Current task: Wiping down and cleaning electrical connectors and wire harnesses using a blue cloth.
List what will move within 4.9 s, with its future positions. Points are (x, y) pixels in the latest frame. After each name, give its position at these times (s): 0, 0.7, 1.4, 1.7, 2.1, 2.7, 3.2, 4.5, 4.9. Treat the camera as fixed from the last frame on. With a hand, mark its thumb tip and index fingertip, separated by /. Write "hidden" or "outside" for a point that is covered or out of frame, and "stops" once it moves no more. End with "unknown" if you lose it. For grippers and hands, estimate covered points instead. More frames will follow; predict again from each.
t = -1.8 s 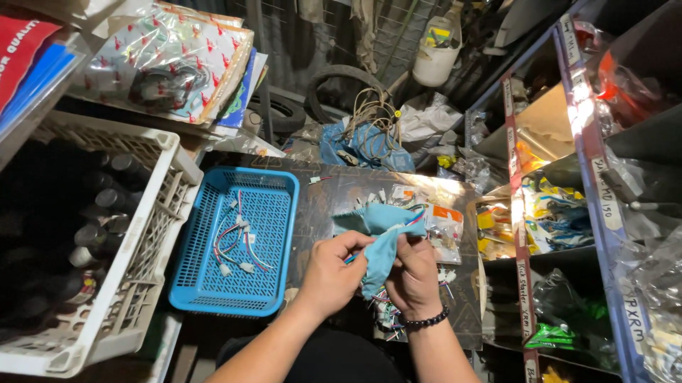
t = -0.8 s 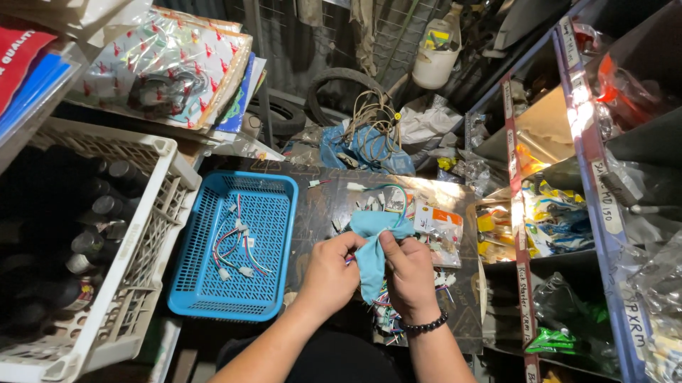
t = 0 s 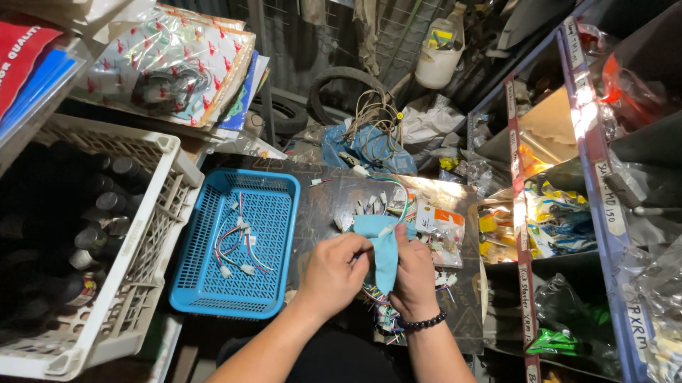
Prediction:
red, green and white wire harness: (401, 216) (394, 212) (406, 214) (408, 224) (410, 225) (400, 222) (412, 219) (431, 209) (410, 220)
left hand: (364, 256)/(368, 252) (363, 252)/(362, 244) (368, 261)/(369, 252) (372, 269)/(375, 264) (373, 267)/(374, 268) (365, 268)/(370, 260) (371, 270)/(375, 264) (367, 274)/(380, 260) (370, 271)/(374, 267)
right hand: (406, 226)/(387, 253) (403, 244)/(404, 247) (388, 239)/(381, 229) (394, 255)/(387, 248) (393, 249)/(385, 241) (391, 245)/(383, 241) (402, 242)/(394, 236) (413, 236)/(404, 234) (394, 248)/(385, 238)

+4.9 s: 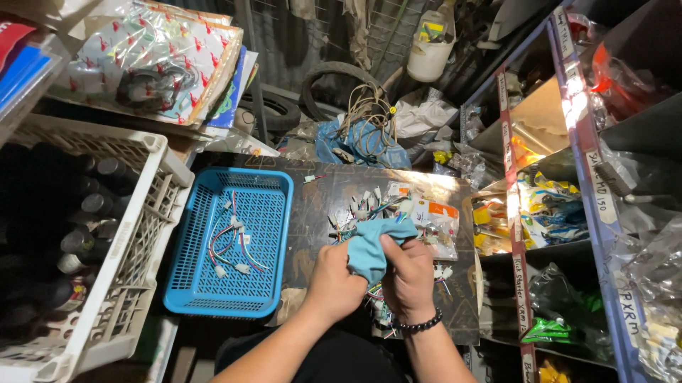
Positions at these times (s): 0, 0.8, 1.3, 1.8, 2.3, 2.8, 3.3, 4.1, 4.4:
light blue cloth: (373, 243) (384, 225) (384, 236) (380, 235) (379, 240) (381, 243) (371, 249) (388, 233) (371, 246)
red, green and white wire harness: (402, 214) (408, 196) (408, 206) (409, 208) (400, 208) (406, 214) (388, 223) (404, 217) (384, 220)
left hand: (364, 266)/(367, 262) (371, 271)/(369, 279) (366, 268)/(374, 248) (358, 267)/(365, 243) (362, 275)/(366, 247) (361, 270)/(367, 253) (363, 262)/(360, 258) (370, 271)/(370, 254) (362, 262)/(360, 252)
right hand: (387, 242)/(378, 232) (423, 210)/(412, 221) (405, 225)/(395, 218) (399, 231)/(391, 222) (402, 229)/(393, 223) (397, 238)/(390, 227) (383, 245)/(372, 236) (416, 220)/(411, 224) (380, 237)/(373, 230)

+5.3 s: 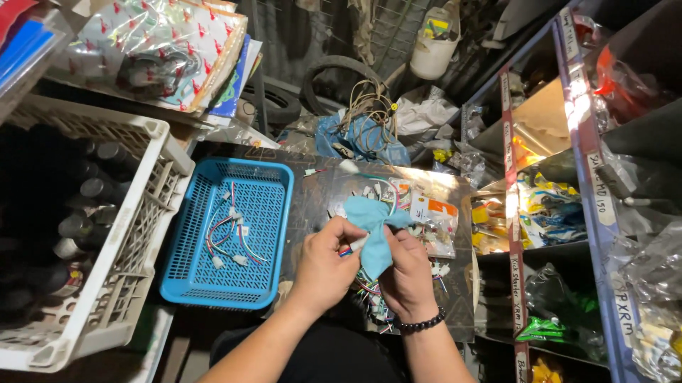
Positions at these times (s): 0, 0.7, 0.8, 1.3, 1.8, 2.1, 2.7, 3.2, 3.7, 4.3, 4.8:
light blue cloth: (374, 227) (475, 200) (462, 201) (405, 226) (386, 224) (385, 225) (415, 225) (401, 228) stops
red, green and white wire harness: (389, 212) (412, 241) (415, 235) (390, 234) (370, 235) (369, 238) (406, 235) (385, 244) (406, 223) (409, 220) (390, 241)
left hand: (367, 247)/(358, 240) (369, 264)/(360, 252) (378, 259)/(367, 245) (383, 249)/(382, 232) (368, 243)/(385, 226) (374, 244)/(380, 229) (385, 254)/(381, 245) (380, 257)/(380, 242) (374, 258)/(377, 238) (375, 254)/(378, 238) (381, 252)/(381, 240)
right hand: (389, 234)/(380, 237) (493, 207)/(486, 193) (478, 209)/(472, 194) (424, 224)/(413, 215) (398, 228)/(396, 217) (394, 234)/(390, 224) (435, 218)/(422, 205) (421, 225)/(409, 212) (411, 230)/(401, 219) (408, 230)/(403, 220) (423, 226)/(414, 228)

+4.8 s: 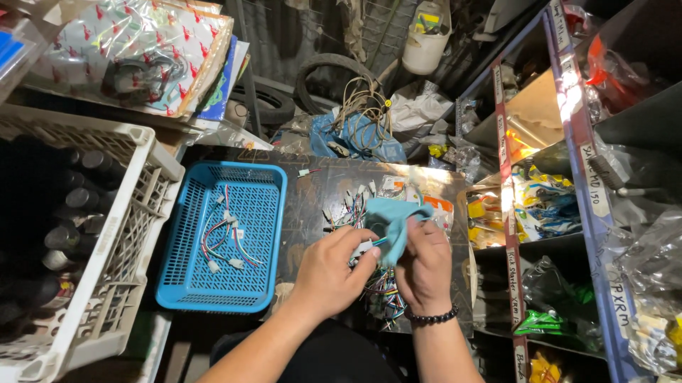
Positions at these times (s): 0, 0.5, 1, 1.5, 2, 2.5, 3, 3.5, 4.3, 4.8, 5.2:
light blue cloth: (393, 222) (392, 213) (401, 215) (402, 222) (403, 219) (400, 223) (379, 229) (379, 230) (393, 221) (350, 219) (288, 224)
red, green and white wire harness: (382, 240) (410, 226) (418, 237) (418, 233) (412, 213) (394, 239) (374, 245) (359, 248) (375, 233) (336, 221) (255, 212)
left hand: (373, 251)/(372, 239) (362, 255)/(365, 215) (364, 255)/(362, 217) (370, 252)/(370, 225) (381, 248)/(380, 231) (377, 255)/(374, 237) (371, 252)/(364, 247) (363, 247)/(361, 242) (359, 255)/(354, 246) (343, 245)/(336, 226) (283, 250)/(271, 234)
right hand: (414, 224)/(406, 226) (390, 241)/(391, 224) (395, 245)/(396, 229) (384, 246)/(390, 231) (411, 228)/(408, 227) (428, 217)/(416, 221) (395, 223)/(388, 230) (388, 220)/(382, 226) (414, 203)/(404, 203) (357, 216)/(350, 221) (286, 214)/(286, 229)

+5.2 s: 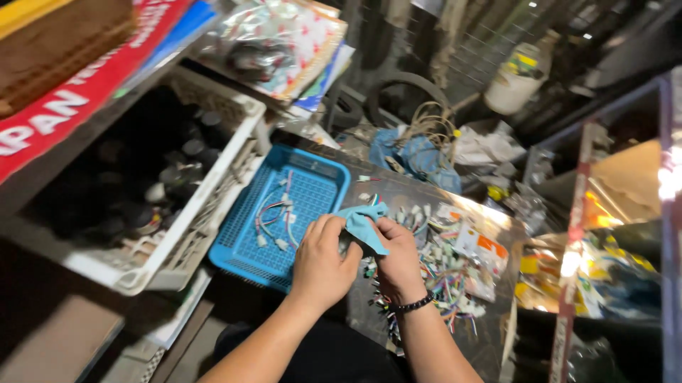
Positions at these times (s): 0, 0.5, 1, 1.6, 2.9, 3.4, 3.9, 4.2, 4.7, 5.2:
light blue cloth: (363, 223) (335, 207) (356, 213) (375, 215) (394, 215) (393, 213) (406, 216) (412, 224) (427, 218) (421, 225)
red, green and white wire harness: (371, 206) (316, 197) (327, 215) stops
dark multicolored wire harness with white plug: hidden hidden hidden hidden (380, 200) (381, 199) (390, 197) (400, 202) (407, 215) (406, 240)
left hand: (353, 246)/(348, 228) (331, 232)/(313, 202) (346, 237)/(341, 203) (365, 238)/(367, 217) (375, 213)/(369, 198) (376, 209)/(374, 202) (381, 205)/(379, 202) (390, 210)/(388, 204) (404, 222)/(403, 218) (416, 251)/(411, 242)
right hand: (365, 214)/(359, 227) (328, 203)/(331, 216) (350, 211)/(354, 222) (373, 222)/(377, 216) (394, 214)/(401, 209) (392, 215)/(398, 210) (416, 213)/(418, 209) (428, 217)/(422, 217) (446, 217)/(437, 228) (434, 226)/(427, 215)

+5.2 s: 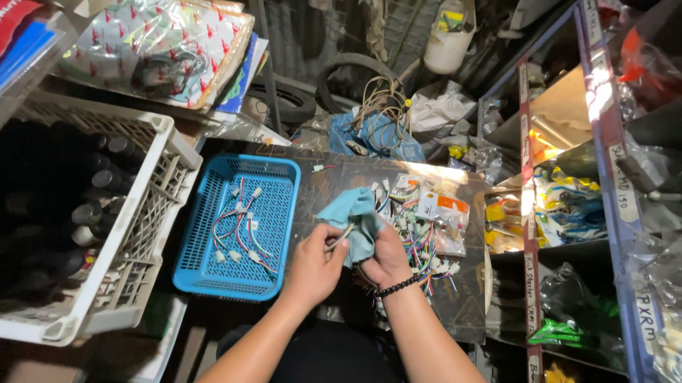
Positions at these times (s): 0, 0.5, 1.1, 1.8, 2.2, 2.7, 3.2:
light blue cloth: (353, 219) (353, 216) (353, 215) (358, 205) (362, 212) (362, 212) (346, 217)
dark multicolored wire harness with white plug: (340, 237) (351, 241) (359, 242) (347, 231) (340, 233) (343, 239) (334, 240)
left hand: (347, 245)/(342, 237) (350, 246)/(352, 256) (356, 248)/(352, 264) (346, 232)/(354, 249) (347, 233)/(352, 236) (348, 235)/(357, 241) (341, 240)/(348, 239)
right hand: (364, 216)/(356, 208) (371, 211)/(362, 216) (380, 207)/(366, 220) (374, 215)/(366, 221) (371, 218)/(367, 204) (382, 215)/(370, 216) (364, 229)/(356, 230)

